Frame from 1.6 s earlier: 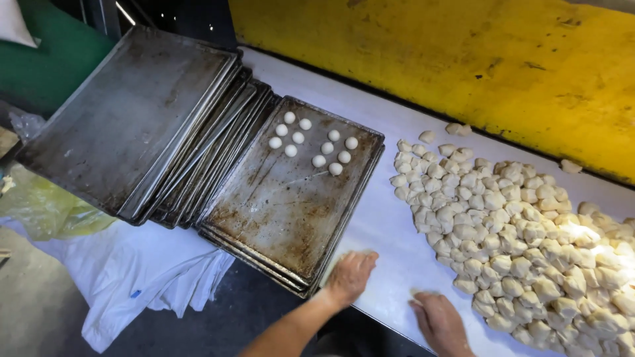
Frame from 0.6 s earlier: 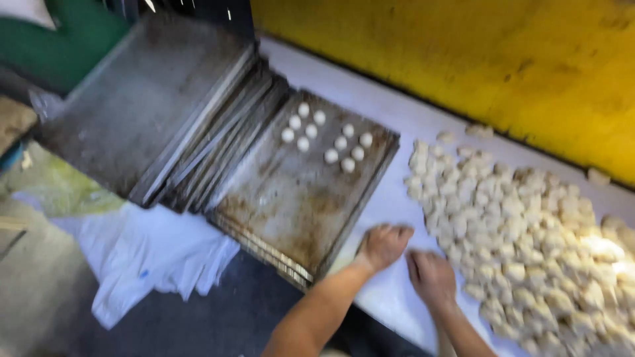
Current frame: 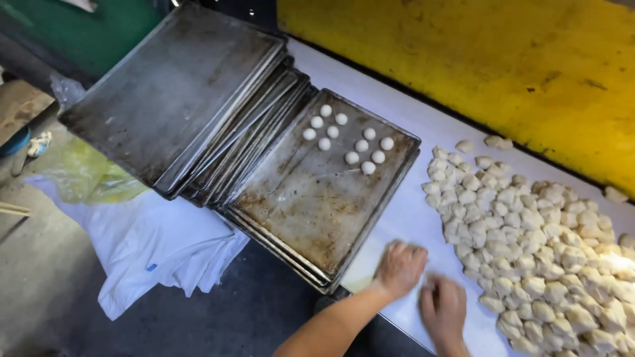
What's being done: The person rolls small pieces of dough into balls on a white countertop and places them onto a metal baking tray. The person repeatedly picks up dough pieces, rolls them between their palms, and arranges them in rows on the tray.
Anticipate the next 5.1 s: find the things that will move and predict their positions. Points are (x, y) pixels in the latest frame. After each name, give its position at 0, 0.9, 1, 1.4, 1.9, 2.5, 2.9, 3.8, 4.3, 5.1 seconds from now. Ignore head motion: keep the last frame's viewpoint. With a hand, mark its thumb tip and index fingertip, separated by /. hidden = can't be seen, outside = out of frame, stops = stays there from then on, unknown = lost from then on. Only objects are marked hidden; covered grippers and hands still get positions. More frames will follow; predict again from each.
small dough ball: hidden hidden hidden hidden hidden hidden (432, 300) (433, 311) (434, 317) hidden
left hand: (427, 260)/(420, 260) (296, 166)/(296, 155) (298, 162)/(298, 155) (356, 230)/(363, 215) (545, 266)/(559, 260) (409, 266)/(395, 265) (402, 272)/(405, 256) (415, 281)/(414, 283) (397, 281)/(402, 277) (398, 280)/(398, 276)
right hand: (427, 288)/(430, 284) (303, 172)/(303, 159) (303, 177)/(303, 154) (481, 305)/(480, 301) (518, 302)/(526, 303) (434, 290)/(445, 295) (421, 304)/(433, 294) (425, 303)/(424, 302) (434, 328)/(432, 323) (430, 324)/(431, 312)

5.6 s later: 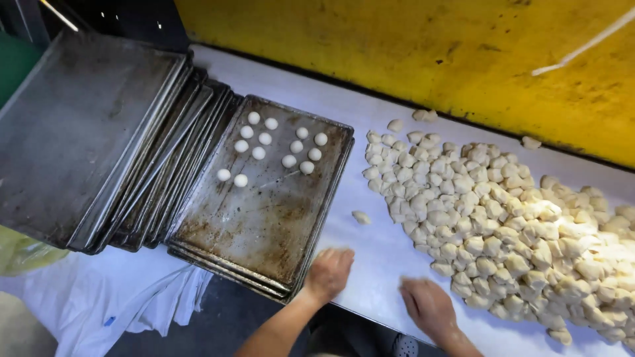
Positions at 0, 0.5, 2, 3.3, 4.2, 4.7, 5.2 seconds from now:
small dough ball: hidden (408, 291) (237, 210) stops
small dough ball: (361, 217) (361, 217) (410, 285) hidden hidden hidden hidden
left hand: (352, 258)/(352, 256) (355, 282)/(362, 270) (428, 218)/(425, 206) (376, 238)/(378, 232) (370, 250)/(370, 245) (361, 274)/(362, 266) (372, 278)/(373, 269)
right hand: (402, 292)/(403, 284) (407, 306)/(404, 286) (396, 295)/(413, 280) (394, 256)/(398, 254) (385, 271)/(389, 274) (398, 307)/(400, 294) (397, 293)/(395, 282)

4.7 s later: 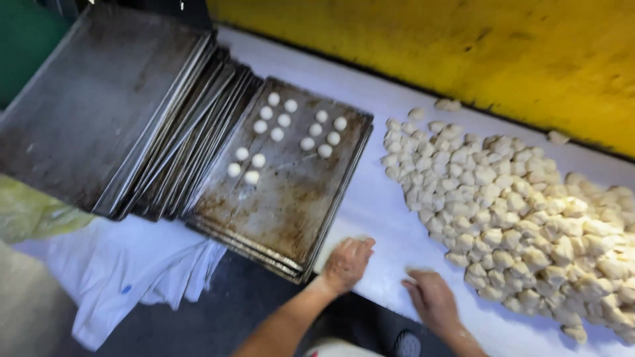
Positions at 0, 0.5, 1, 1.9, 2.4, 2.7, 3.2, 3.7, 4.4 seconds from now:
small dough ball: hidden hidden hidden hidden hidden (422, 223) (345, 243) hidden hidden
left hand: (372, 251)/(373, 244) (383, 256)/(383, 247) (231, 199)/(228, 182) (343, 245)/(349, 233) (536, 242)/(521, 236) (436, 228)/(422, 218) (377, 249)/(376, 246) (370, 236)/(375, 225) (375, 244)/(374, 239)
right hand: (406, 286)/(409, 274) (405, 273)/(405, 262) (252, 214)/(247, 202) (506, 283)/(512, 278) (421, 289)/(431, 293) (430, 297)/(436, 297) (402, 286)/(404, 283) (411, 271)/(413, 274) (394, 276)/(397, 268)

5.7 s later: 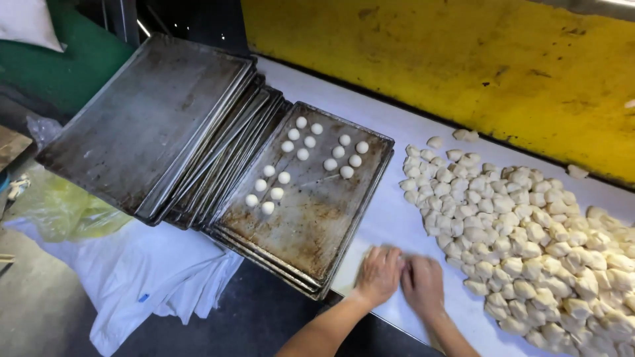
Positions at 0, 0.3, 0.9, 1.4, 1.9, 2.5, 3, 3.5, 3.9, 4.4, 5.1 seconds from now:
small dough ball: hidden (345, 223) (318, 194) stops
small dough ball: hidden (384, 254) (333, 201) stops
small dough ball: hidden hidden hidden (433, 286) hidden hidden hidden hidden hidden (347, 253) (326, 217)
left hand: (398, 260)/(400, 254) (342, 231)/(350, 219) (320, 200)/(322, 179) (415, 193)/(401, 189) (406, 240)/(405, 236) (390, 250)/(394, 246) (400, 246)/(403, 239) (403, 246)/(402, 242) (407, 242)/(404, 237) (317, 228)/(321, 212) (313, 218)/(307, 193)
right hand: (407, 268)/(406, 260) (382, 262)/(385, 245) (385, 198)/(382, 192) (439, 294)/(439, 285) (406, 274)/(406, 275) (426, 294)/(428, 297) (414, 269)/(416, 272) (408, 279)/(409, 275) (407, 259)/(411, 260) (342, 250)/(342, 237) (399, 177)/(402, 166)

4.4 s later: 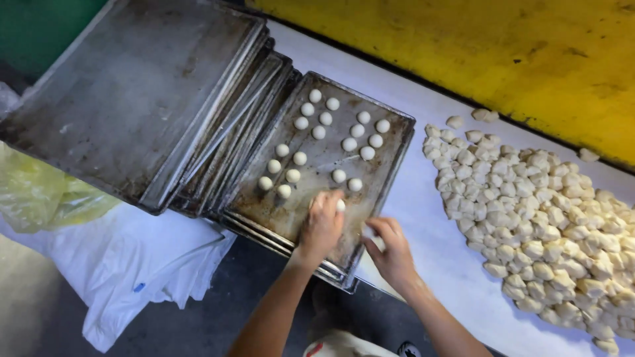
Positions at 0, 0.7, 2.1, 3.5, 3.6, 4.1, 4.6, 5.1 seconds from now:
small dough ball: (377, 242) (350, 207) stops
small dough ball: hidden hidden hidden hidden hidden hidden (460, 287) (345, 233)
left hand: (342, 216)/(346, 199) (338, 205)/(331, 178) (424, 242)/(426, 239) (428, 244)/(425, 239) (417, 250)/(415, 244) (411, 240)/(413, 236) (405, 259)/(417, 245) (316, 229)/(313, 211)
right hand: (369, 239)/(370, 225) (424, 162)/(426, 150) (439, 258)/(440, 260) (433, 270)/(435, 264) (443, 281)/(445, 274) (459, 283)/(461, 281) (457, 301)/(457, 283) (344, 245)/(349, 229)

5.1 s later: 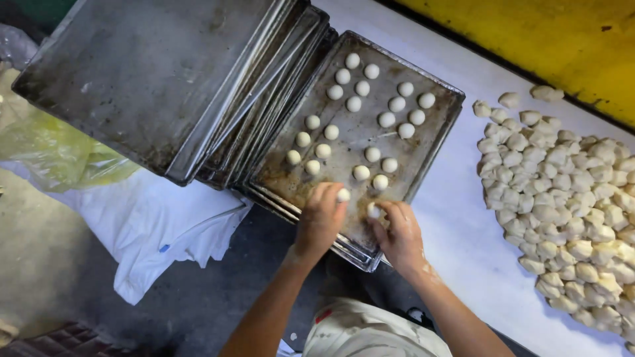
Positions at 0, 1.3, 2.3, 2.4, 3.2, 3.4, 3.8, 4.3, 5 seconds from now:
small dough ball: hidden hidden (438, 213) hidden hidden hidden hidden hidden (420, 218)
small dough ball: hidden hidden (475, 231) hidden hidden hidden hidden hidden (486, 247)
left hand: (343, 203)/(342, 185) (570, 238)/(585, 226) (459, 234)/(465, 228) (463, 241)/(465, 237) (463, 236)/(461, 231) (447, 228)/(445, 226) (451, 230)/(450, 230) (458, 228)/(463, 224) (439, 230)/(440, 221)
right hand: (372, 222)/(378, 206) (521, 291)/(527, 284) (472, 244)/(474, 248) (465, 251)/(467, 251) (460, 258)/(463, 255) (479, 269)/(483, 273) (478, 269)/(477, 265) (470, 253)/(471, 249) (482, 253)/(497, 238)

